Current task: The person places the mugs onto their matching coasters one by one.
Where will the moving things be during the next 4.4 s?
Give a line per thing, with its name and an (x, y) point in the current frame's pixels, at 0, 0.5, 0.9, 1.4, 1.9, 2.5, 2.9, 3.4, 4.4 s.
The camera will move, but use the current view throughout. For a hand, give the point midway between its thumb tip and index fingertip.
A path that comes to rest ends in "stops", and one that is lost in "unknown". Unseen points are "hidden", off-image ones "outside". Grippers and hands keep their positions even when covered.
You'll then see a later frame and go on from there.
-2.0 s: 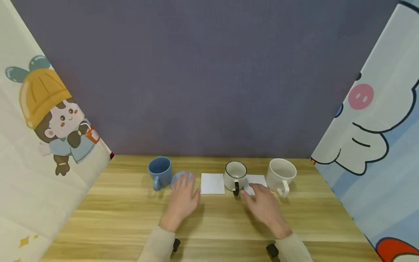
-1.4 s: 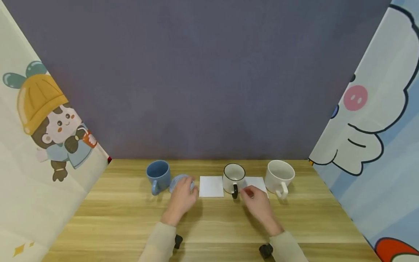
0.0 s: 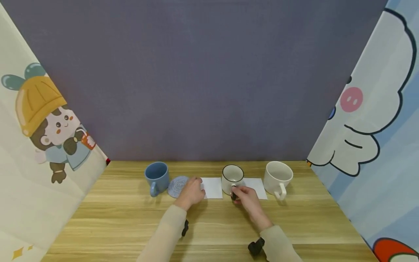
white mug with black rim and handle: (232, 180) (233, 179) (233, 179) (232, 179) (233, 179) (233, 175) (233, 172) (231, 171) (227, 172)
right hand: (234, 192) (233, 191) (233, 190) (233, 190) (234, 190) (234, 187) (234, 184) (232, 184) (227, 184)

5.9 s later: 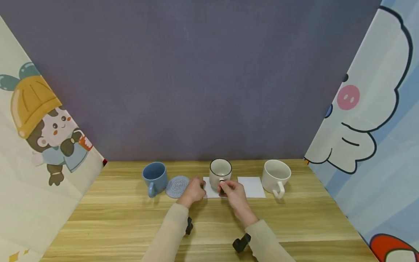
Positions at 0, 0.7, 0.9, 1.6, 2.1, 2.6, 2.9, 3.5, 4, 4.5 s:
right hand: (221, 186) (218, 189) (217, 188) (217, 188) (223, 188) (236, 188) (244, 186) (261, 182) (276, 182) (288, 179)

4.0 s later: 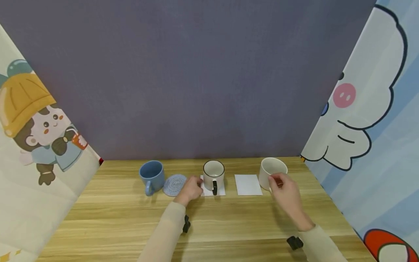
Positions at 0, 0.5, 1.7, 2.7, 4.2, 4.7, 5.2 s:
left hand: (202, 188) (202, 188) (203, 188) (199, 175) (227, 164) (234, 168) (242, 175)
right hand: (273, 179) (285, 177) (279, 185) stops

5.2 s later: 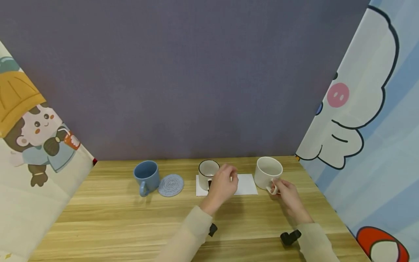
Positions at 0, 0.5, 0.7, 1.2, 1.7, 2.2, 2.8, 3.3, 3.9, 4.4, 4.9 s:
left hand: (239, 174) (242, 176) (243, 178) (240, 183) (237, 184) (236, 189) stops

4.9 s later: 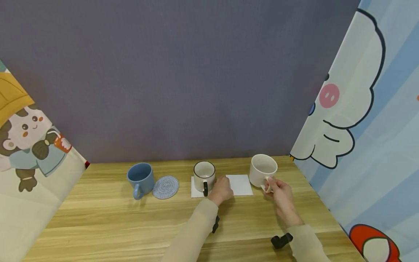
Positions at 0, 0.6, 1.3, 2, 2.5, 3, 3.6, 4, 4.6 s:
large cream mug: (263, 171) (260, 170) (255, 170) (251, 170) (249, 170) (247, 172) (245, 174) stops
right hand: (270, 181) (267, 182) (261, 181) (257, 181) (254, 181) (252, 183) (249, 184) (247, 184) (245, 184)

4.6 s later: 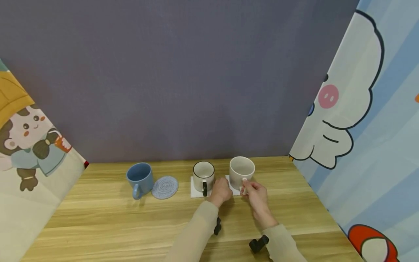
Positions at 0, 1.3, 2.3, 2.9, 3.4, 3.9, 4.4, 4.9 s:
left hand: (230, 192) (232, 195) (196, 182) (170, 179) (150, 183) (134, 186) (135, 188) (137, 189)

